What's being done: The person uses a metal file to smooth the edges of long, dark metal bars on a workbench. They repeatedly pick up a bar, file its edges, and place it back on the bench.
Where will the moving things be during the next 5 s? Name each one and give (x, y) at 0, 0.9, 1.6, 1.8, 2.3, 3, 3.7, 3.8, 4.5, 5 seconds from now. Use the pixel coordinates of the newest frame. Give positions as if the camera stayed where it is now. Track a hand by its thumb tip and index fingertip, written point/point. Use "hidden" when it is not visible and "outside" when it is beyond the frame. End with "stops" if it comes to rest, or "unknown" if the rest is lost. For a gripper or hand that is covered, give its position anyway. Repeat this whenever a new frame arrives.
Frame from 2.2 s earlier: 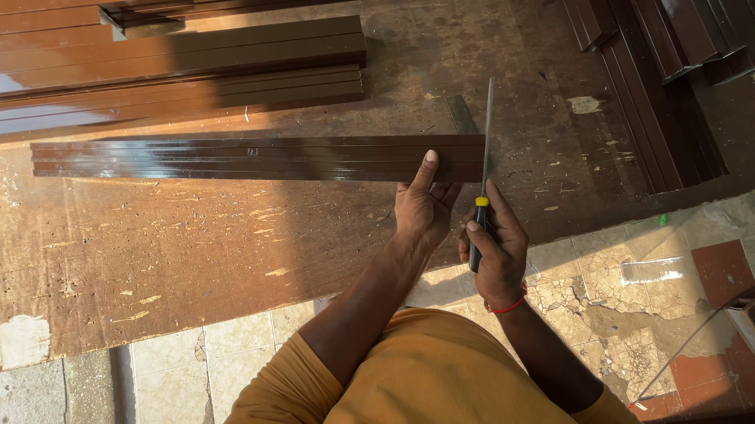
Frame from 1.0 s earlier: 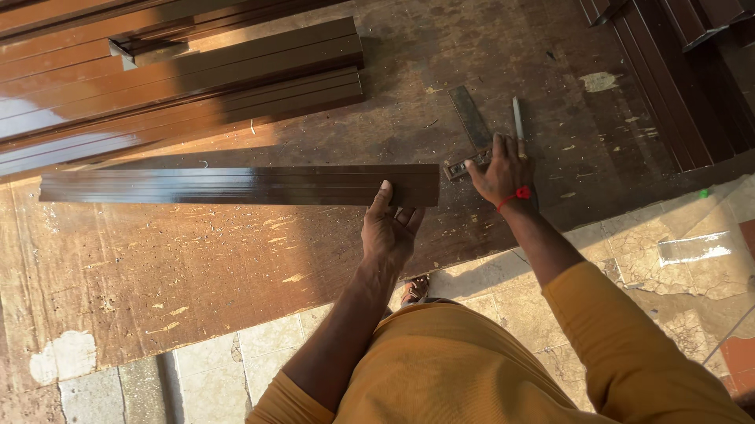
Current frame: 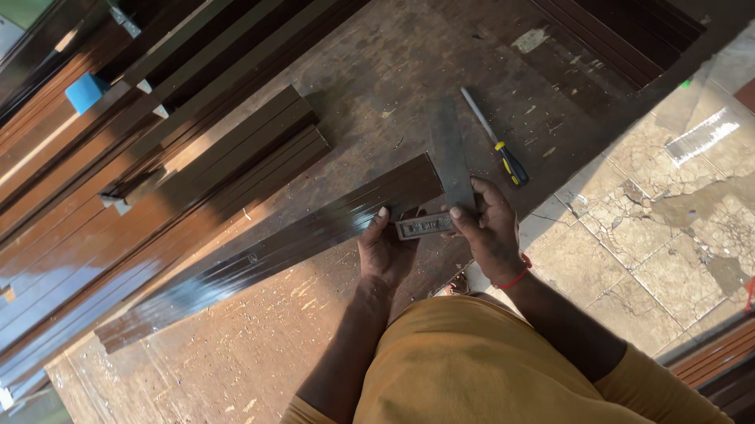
long dark brown metal bar: (277, 251) (276, 264) (285, 263) (284, 264) (286, 263) (285, 263) (284, 259) (281, 259) (265, 265) (261, 256)
steel try square: (453, 179) (457, 171) (466, 170) (467, 169) (467, 170) (466, 169) (464, 168) (486, 161) (484, 157) (465, 146)
left hand: (383, 211)/(391, 198) (397, 226)/(406, 215) (406, 225)/(413, 212) (407, 226)/(413, 212) (409, 224)/(415, 212) (409, 225)/(416, 212) (405, 226)/(414, 218) (399, 223)/(403, 219) (353, 236)/(352, 193) (338, 221)/(367, 193)
right hand: (457, 207)/(462, 178) (465, 201)/(474, 173) (477, 200)/(481, 170) (477, 200)/(483, 170) (480, 202)/(484, 173) (477, 201)/(484, 171) (478, 199)/(482, 171) (492, 192)/(491, 168) (492, 191)/(488, 167) (473, 187)/(468, 160)

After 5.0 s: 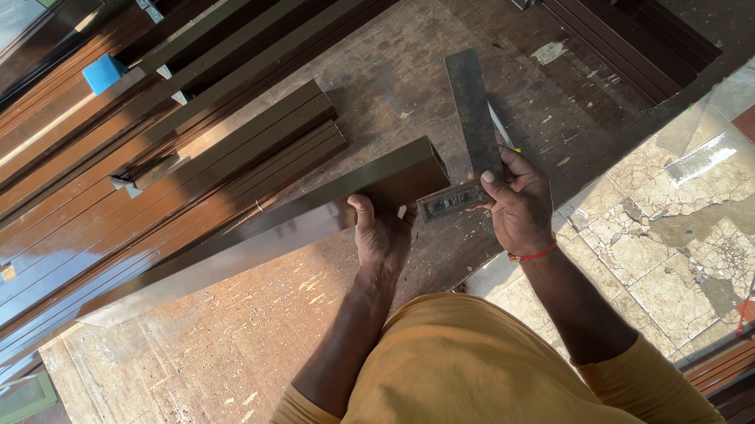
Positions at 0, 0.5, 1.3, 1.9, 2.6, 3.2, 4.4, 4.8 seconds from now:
long dark brown metal bar: (269, 236) (275, 237) (271, 240) (262, 249) (258, 246) (257, 245) (271, 246) (268, 250)
steel try square: (478, 137) (461, 132) (454, 135) (454, 136) (458, 136) (459, 135) (472, 155) (474, 155)
left hand: (351, 203)/(377, 179) (381, 193)/(390, 199) (385, 192)/(391, 197) (389, 190)/(391, 202) (394, 189)/(395, 195) (393, 187)/(397, 196) (407, 200)/(409, 200) (408, 201)/(409, 201)
right hand: (487, 173)/(483, 147) (472, 168)/(473, 139) (466, 168)/(467, 141) (464, 168)/(465, 141) (464, 167)/(464, 143) (466, 166)/(466, 143) (478, 180)/(483, 159) (480, 183)/(489, 160)

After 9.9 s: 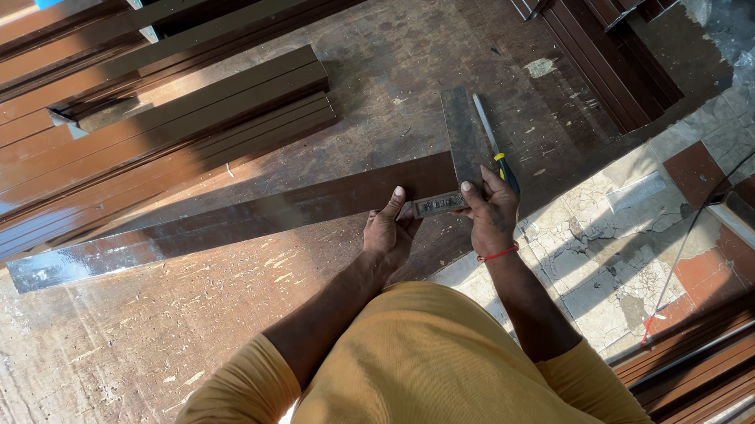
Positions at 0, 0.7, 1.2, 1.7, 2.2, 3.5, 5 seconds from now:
metal file with black and yellow handle: (495, 146) (495, 146) (502, 138) (451, 206) (432, 183) (426, 179) (440, 186)
steel try square: (465, 155) (465, 172) stops
left hand: (398, 191)/(394, 198) (371, 203)/(378, 208) (398, 228)/(388, 196) (391, 220)/(385, 178) (399, 214)/(388, 176) (399, 218)/(389, 180) (392, 217)/(384, 176)
right hand: (466, 183)/(474, 163) (481, 175)/(487, 165) (499, 168)/(507, 161) (437, 238)/(439, 215) (431, 226)/(424, 212) (425, 229)/(420, 215) (423, 227)/(418, 212)

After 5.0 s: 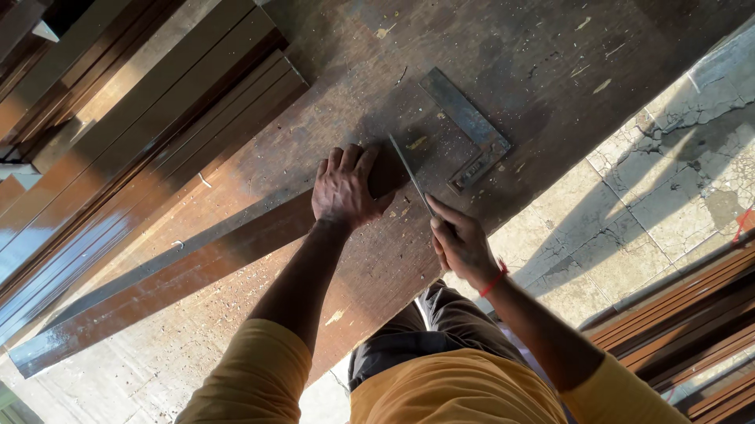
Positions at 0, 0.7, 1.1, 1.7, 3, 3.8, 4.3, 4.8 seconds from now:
long dark brown metal bar: (215, 259) (215, 253) (215, 257) (213, 257) (209, 249) (214, 246) (214, 243) (207, 251)
metal file with black and yellow handle: (425, 200) (426, 200) (427, 201) (423, 191) (417, 168) (414, 170) (434, 198) (415, 174)
left hand: (391, 198)/(371, 147) (392, 195)/(373, 146) (393, 194)/(373, 144) (396, 194)/(374, 144) (385, 187)/(368, 155) stops
right hand: (427, 212)/(421, 186) (425, 210)/(420, 185) (424, 211)/(420, 185) (429, 207)/(424, 180) (420, 195)/(419, 165) (424, 196)/(419, 168) (431, 204)/(426, 175) (423, 198)/(421, 171)

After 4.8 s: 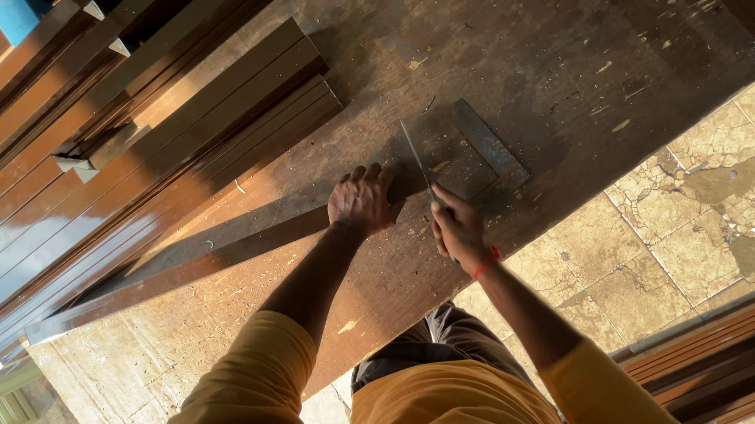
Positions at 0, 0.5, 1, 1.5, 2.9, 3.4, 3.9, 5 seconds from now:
long dark brown metal bar: (230, 252) (225, 248) (225, 253) (225, 252) (248, 265) (247, 273) (240, 262) (249, 266)
metal file with black and yellow handle: (431, 191) (431, 191) (444, 214) (429, 182) (448, 214) (443, 211) (456, 237) (473, 236)
left hand: (401, 200)/(385, 170) (398, 198)/(386, 169) (401, 195)/(383, 170) (401, 196)/(383, 166) (415, 223)/(397, 176) (419, 223)/(399, 176) (405, 212)/(386, 188) (412, 225)/(401, 173)
right hand: (437, 213)/(436, 189) (437, 213)/(434, 186) (443, 221)/(438, 195) (435, 206)/(433, 183) (450, 229)/(447, 204) (449, 230)/(446, 208) (450, 244)/(449, 212) (475, 252)/(474, 223)

